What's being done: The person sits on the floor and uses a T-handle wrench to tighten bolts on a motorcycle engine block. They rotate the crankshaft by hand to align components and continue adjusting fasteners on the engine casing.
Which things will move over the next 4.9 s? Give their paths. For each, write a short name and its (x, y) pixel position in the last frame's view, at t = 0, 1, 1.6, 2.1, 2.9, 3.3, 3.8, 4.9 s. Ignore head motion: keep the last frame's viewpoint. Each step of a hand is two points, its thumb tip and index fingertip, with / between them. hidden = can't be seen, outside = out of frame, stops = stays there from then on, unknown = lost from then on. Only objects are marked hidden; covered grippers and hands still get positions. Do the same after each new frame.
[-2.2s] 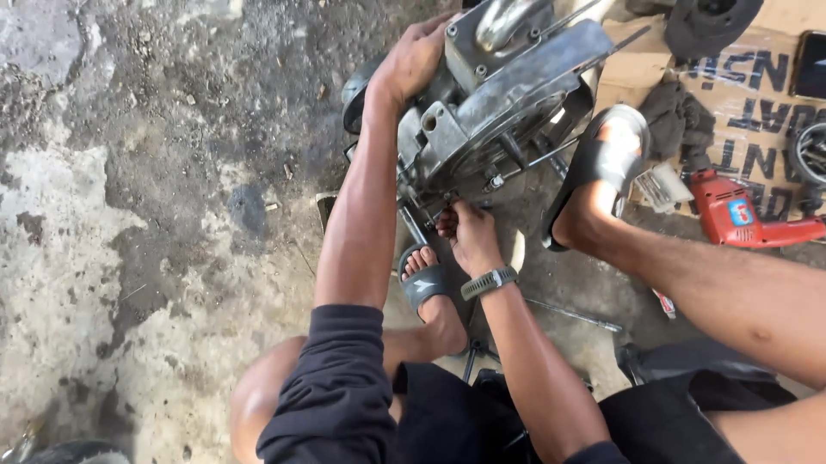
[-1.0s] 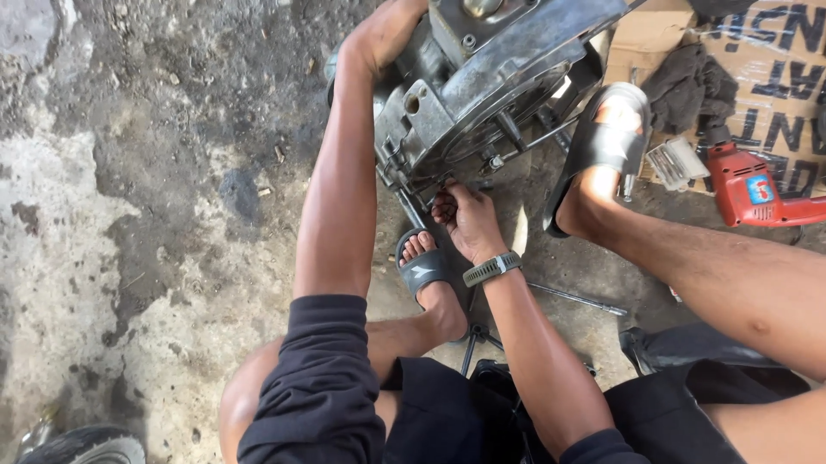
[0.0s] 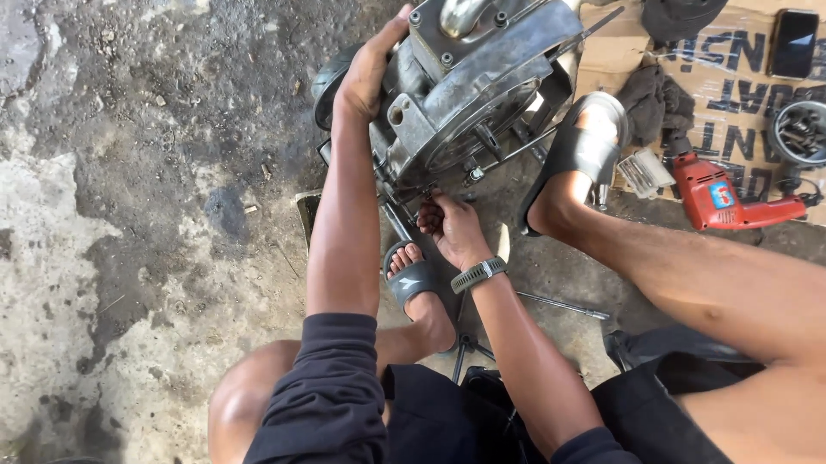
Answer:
left hand: (399, 19)/(412, 9) (390, 21)/(416, 25) (390, 22)/(414, 40) (376, 14)/(396, 32) (376, 19)/(392, 24) (365, 27)/(384, 38) (381, 34)/(396, 47) (368, 36)/(399, 35)
right hand: (437, 192)/(428, 200) (434, 194)/(429, 202) (431, 197)/(428, 213) (432, 191)/(429, 207) (428, 206)/(427, 214) (439, 194)/(431, 202) stops

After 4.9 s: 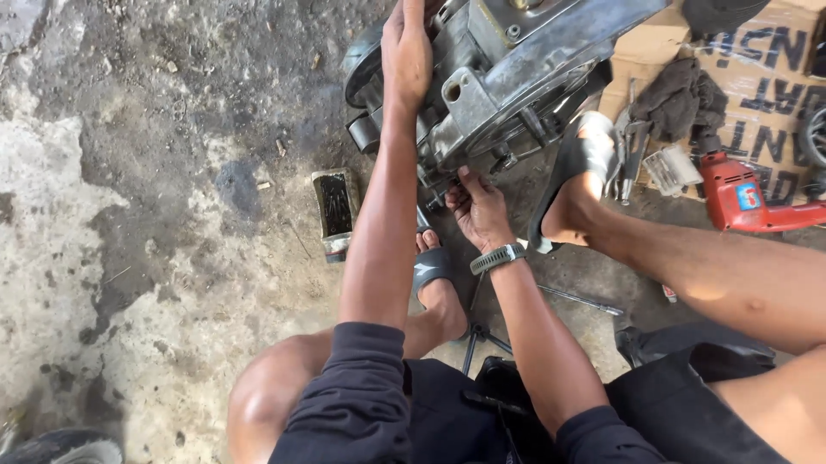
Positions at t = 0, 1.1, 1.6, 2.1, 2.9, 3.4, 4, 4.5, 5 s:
grey metal motorcycle engine block: (511, 70) (517, 71) (514, 72) (513, 73) (506, 77) (502, 76) (505, 78) (510, 72) (516, 86)
left hand: outside (452, 1)/(459, 7) (454, 0)/(462, 22) (445, 0)/(457, 7) outside/(460, 3) outside/(456, 8) outside outside/(440, 1) outside
right hand: (467, 172)/(460, 177) (469, 172)/(464, 180) (469, 172)/(466, 179) (469, 171)/(464, 177) (467, 173)/(463, 178) (467, 171)/(464, 176) (466, 184)/(464, 186) (460, 185)/(461, 179) (455, 189)/(462, 195)

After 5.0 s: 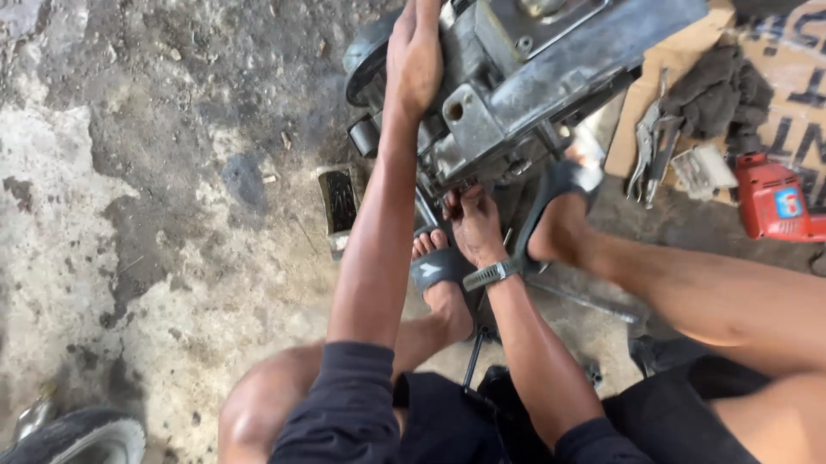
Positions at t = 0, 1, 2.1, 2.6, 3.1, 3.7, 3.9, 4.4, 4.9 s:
left hand: outside outside outside (400, 2)/outside outside outside outside outside (428, 7)/(448, 21)

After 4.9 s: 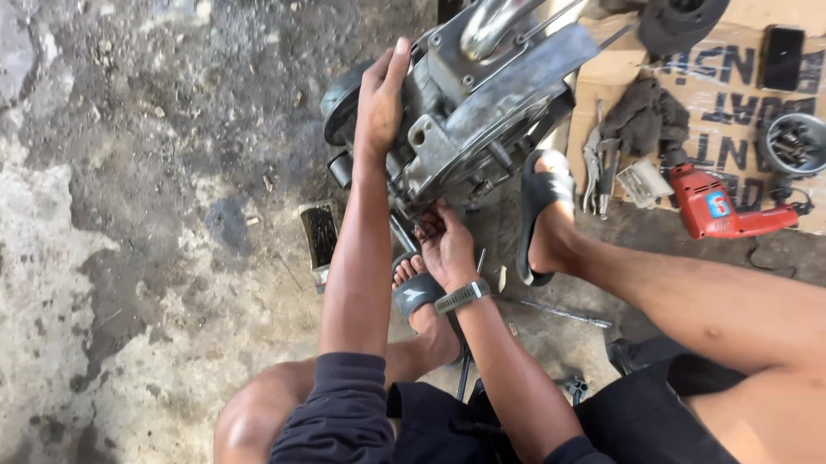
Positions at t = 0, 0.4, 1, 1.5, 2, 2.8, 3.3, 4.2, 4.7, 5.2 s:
left hand: (401, 52)/(419, 64) (404, 50)/(428, 62) (408, 50)/(429, 62) (408, 48)/(429, 53) (407, 48)/(426, 51) (406, 49)/(429, 55) (409, 51)/(429, 58) (401, 46)/(421, 54) (386, 42)/(415, 44) (385, 45)/(417, 44)

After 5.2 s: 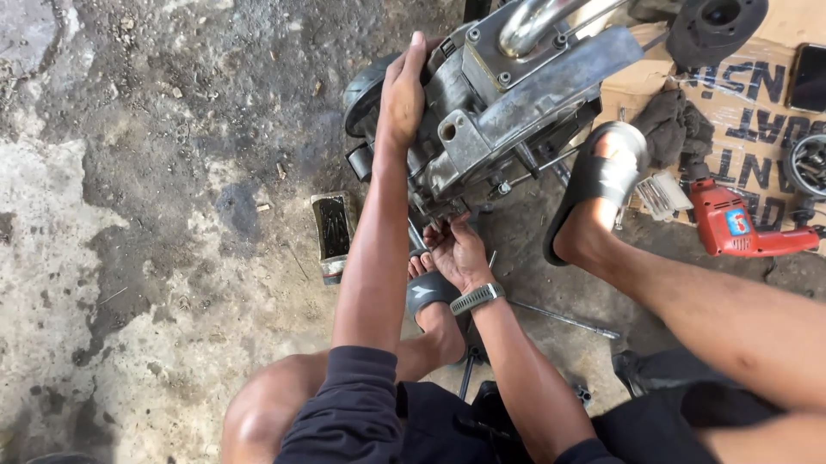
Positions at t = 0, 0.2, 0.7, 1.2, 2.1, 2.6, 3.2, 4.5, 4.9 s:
left hand: (415, 35)/(446, 36) (417, 34)/(442, 38) (434, 41)/(448, 47) (439, 37)/(451, 44) (442, 34)/(450, 39) (459, 23)/(454, 53) (457, 23)/(441, 25) (434, 29)/(452, 37) (429, 40)/(447, 53)
right hand: (453, 216)/(448, 218) (453, 214)/(449, 217) (450, 213)/(449, 216) (453, 211)/(445, 217) (447, 215)/(451, 218) (447, 216)/(450, 215) (452, 213)/(445, 215) (439, 213)/(441, 214) (439, 208)/(435, 203)

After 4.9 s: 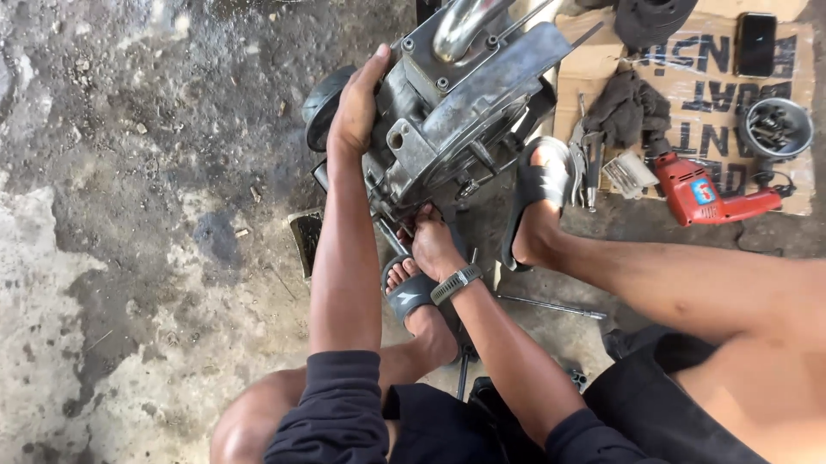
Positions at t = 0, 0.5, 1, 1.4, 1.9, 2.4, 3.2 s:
grey metal motorcycle engine block: (447, 120) (438, 118) (449, 134) (453, 136) (452, 137) (456, 129) (433, 122)
left hand: (376, 55)/(399, 64) (374, 42)/(391, 52) (402, 57)/(412, 63) (416, 56)/(426, 66) (409, 44)/(416, 70) (407, 38)/(426, 62) (371, 31)/(401, 50)
right hand: (418, 215)/(414, 210) (427, 203)/(414, 212) (425, 214)/(405, 234) (429, 217)/(413, 233) (412, 226)/(413, 236) (424, 217)/(417, 219) (427, 209)/(418, 210)

